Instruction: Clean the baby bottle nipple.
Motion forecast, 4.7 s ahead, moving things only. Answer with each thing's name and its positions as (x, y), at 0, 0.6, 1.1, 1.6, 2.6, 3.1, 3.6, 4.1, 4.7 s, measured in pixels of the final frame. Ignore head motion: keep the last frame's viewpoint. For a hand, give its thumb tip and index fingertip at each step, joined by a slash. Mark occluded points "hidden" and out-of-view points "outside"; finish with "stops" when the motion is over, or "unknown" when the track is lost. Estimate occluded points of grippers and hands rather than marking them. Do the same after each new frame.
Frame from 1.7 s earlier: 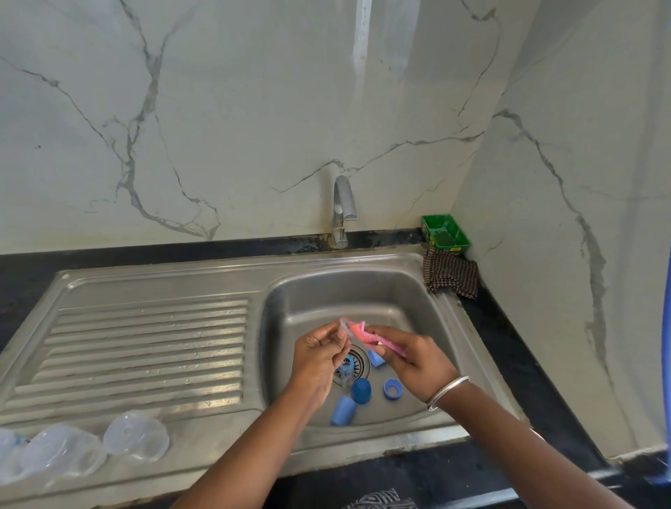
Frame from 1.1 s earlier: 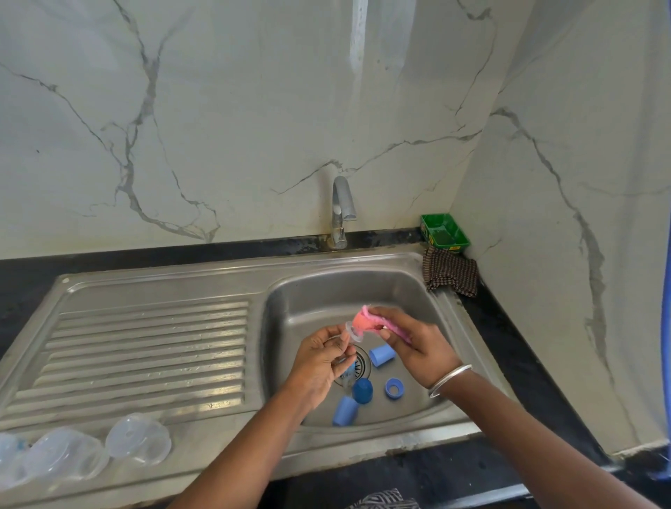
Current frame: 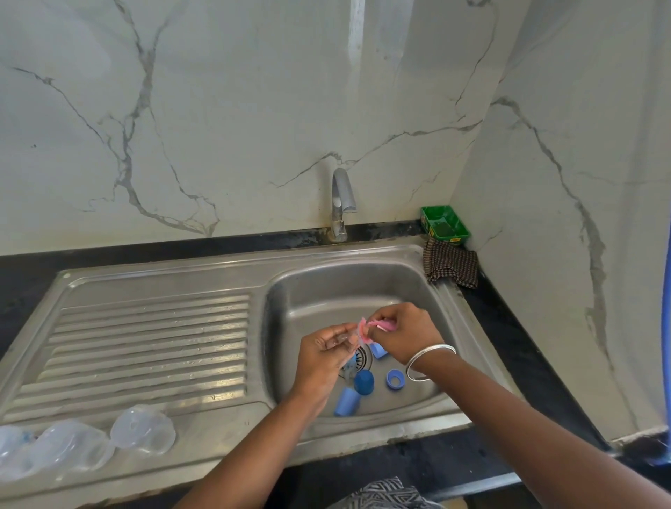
pink sponge bottle brush with white handle: (377, 325) (374, 337) (373, 337) (374, 336) (384, 315) (422, 287) (458, 255) (471, 266) (470, 271)
clear silicone bottle nipple: (358, 333) (353, 333) (347, 342) (348, 325) (364, 308) (373, 323) (394, 313) (379, 306) (349, 272)
left hand: (358, 337)/(361, 325) (354, 340)/(353, 324) (345, 339)/(352, 345) (346, 332)/(345, 314) (364, 315)/(365, 298) (379, 315)/(366, 332) (400, 301)/(393, 314) (378, 299)/(378, 299) (346, 274)/(350, 271)
right hand: (364, 327)/(364, 328) (361, 327)/(366, 333) (358, 340)/(352, 335) (353, 319)/(357, 330) (370, 295)/(373, 309) (417, 282)/(418, 290) (455, 280)/(459, 256) (441, 284)/(442, 254) (346, 226)/(346, 220)

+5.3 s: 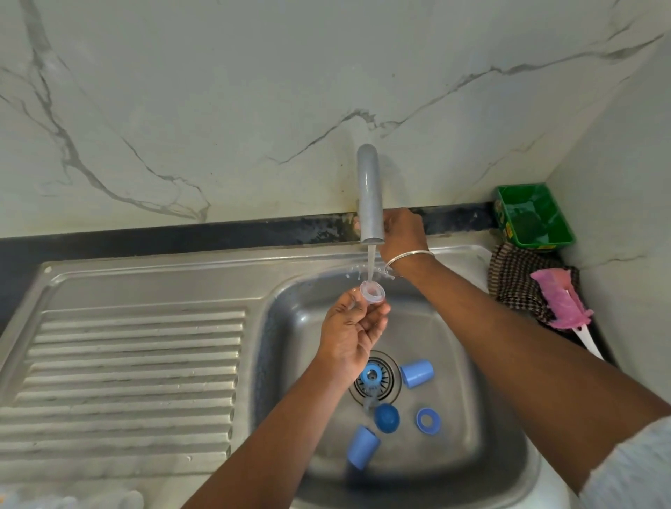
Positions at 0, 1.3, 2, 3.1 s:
clear silicone bottle nipple: (371, 293) (376, 293) (369, 295) (391, 399)
left hand: (366, 297)/(376, 289) (385, 305)/(372, 286) (377, 290)/(373, 307) (352, 414)/(362, 438)
right hand: (370, 231)/(369, 228) (370, 229)/(373, 238) (373, 225)/(378, 230) (379, 401)/(395, 403)

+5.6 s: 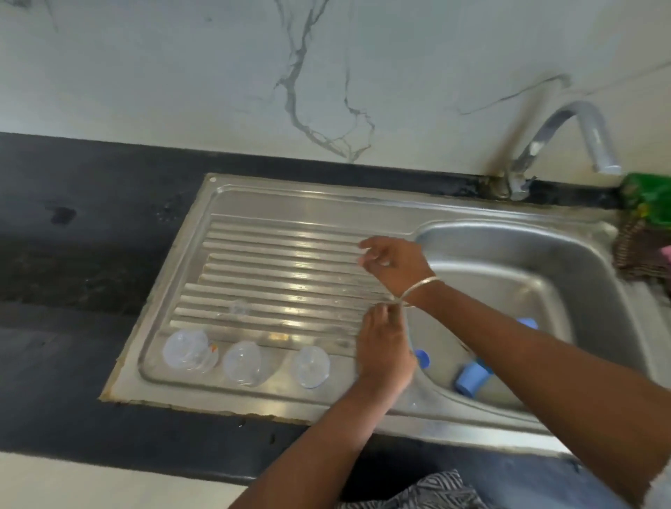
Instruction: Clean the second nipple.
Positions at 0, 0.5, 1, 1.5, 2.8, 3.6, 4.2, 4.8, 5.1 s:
clear silicone bottle nipple: hidden hidden (482, 343) hidden (491, 314) (517, 241) (527, 237) stops
left hand: (394, 345)/(395, 316) (424, 326)/(418, 304) (457, 331)/(452, 314) (466, 332)/(463, 320) (497, 321)/(494, 305) (530, 253)/(517, 236) (538, 248)/(528, 231) (539, 248)/(531, 228) (539, 244)/(532, 225)
right hand: (362, 261)/(361, 252) (491, 352)/(487, 347) (490, 342)/(481, 338) (485, 338)/(477, 337) (498, 316)/(495, 314) (547, 186)/(547, 178) (534, 179)/(530, 183) (534, 177)/(540, 187) (536, 180)/(544, 188)

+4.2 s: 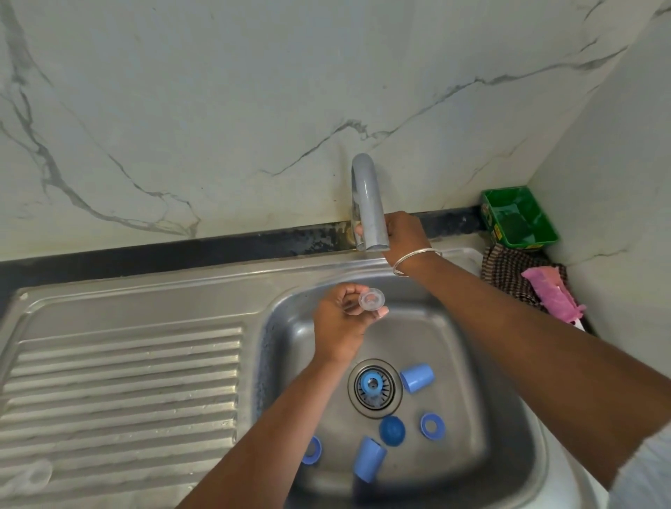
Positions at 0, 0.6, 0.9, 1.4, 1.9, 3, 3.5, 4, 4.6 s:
clear silicone bottle nipple: (371, 300) (372, 299) (369, 296) (366, 292) (350, 303) (365, 299) (362, 303) (366, 302) (355, 373)
left hand: (386, 311)/(369, 294) (385, 311)/(370, 292) (384, 307)/(368, 289) (375, 296)/(373, 290) (345, 294)/(357, 305) (346, 322)/(355, 307) (375, 311)/(370, 307) (375, 296)/(373, 306) (359, 357)/(360, 360)
right hand: (367, 232)/(367, 235) (364, 232)/(370, 242) (366, 235)/(370, 245) (376, 264)/(370, 259) (351, 292)/(346, 304) (362, 308)/(370, 300) (375, 285)/(368, 283) (362, 234)/(366, 245) (387, 310)/(385, 302)

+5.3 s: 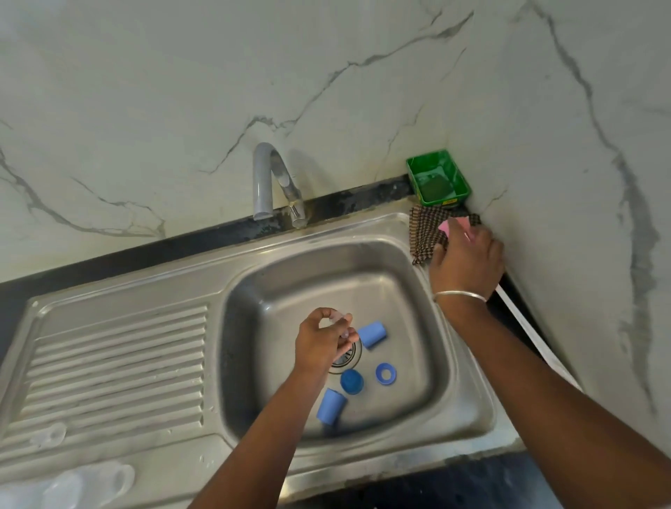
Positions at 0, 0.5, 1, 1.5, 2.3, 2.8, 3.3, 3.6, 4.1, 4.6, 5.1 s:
pink sponge bottle brush with white handle: (461, 231) (431, 237) (313, 328) (301, 342) (274, 350) (278, 355) (286, 357) (303, 361) (298, 347) (295, 350) (292, 357)
clear silicone bottle nipple: (342, 326) (336, 339) (303, 348) (261, 348) (258, 358) (254, 363) (262, 367) (274, 367) (266, 374) (269, 370) (264, 351)
left hand: (350, 317)/(342, 318) (338, 322)/(339, 333) (298, 338)/(301, 343) (257, 344)/(265, 345) (259, 345)/(262, 361) (253, 357)/(259, 363) (249, 346)/(262, 355) (272, 356)/(274, 355) (278, 375)/(277, 371) (268, 379)/(275, 381) (262, 364)/(275, 352)
right hand: (443, 251)/(453, 228) (439, 273)/(440, 233) (318, 349)/(293, 316) (301, 365)/(273, 340) (275, 389)/(239, 355) (288, 394)/(252, 368) (278, 387)/(253, 357) (295, 388)/(269, 370) (270, 368)/(271, 345) (281, 374)/(266, 348) (264, 383)/(273, 353)

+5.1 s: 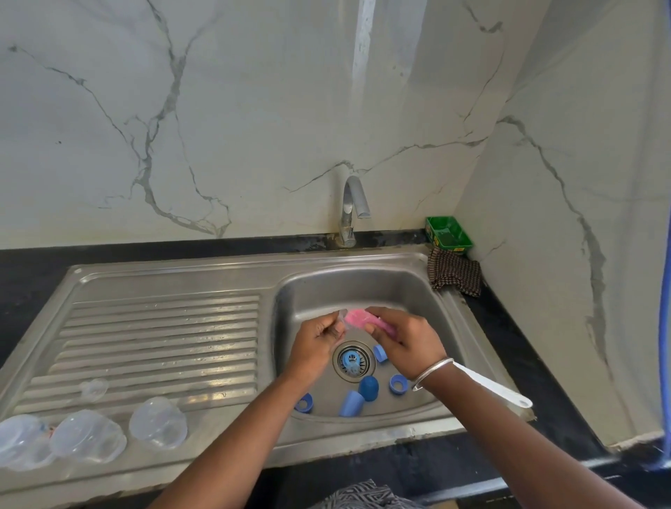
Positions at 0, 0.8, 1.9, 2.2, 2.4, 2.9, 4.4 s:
pink sponge bottle brush with white handle: (370, 321) (376, 340) (372, 338) (362, 323) (367, 332) (414, 314) (473, 264)
clear silicone bottle nipple: (343, 318) (352, 334) (350, 328) (343, 330) (354, 333) (386, 310) (360, 287)
left hand: (341, 326)/(350, 321) (349, 329)/(365, 331) (346, 329)/(351, 310) (339, 322)/(351, 336) (347, 332)/(360, 339) (370, 326)/(383, 299) (366, 287)/(363, 288)
right hand: (367, 324)/(364, 310) (363, 341)/(356, 331) (360, 319)/(360, 333) (349, 319)/(350, 332) (369, 336)/(357, 329) (402, 307)/(399, 311) (380, 255)/(375, 247)

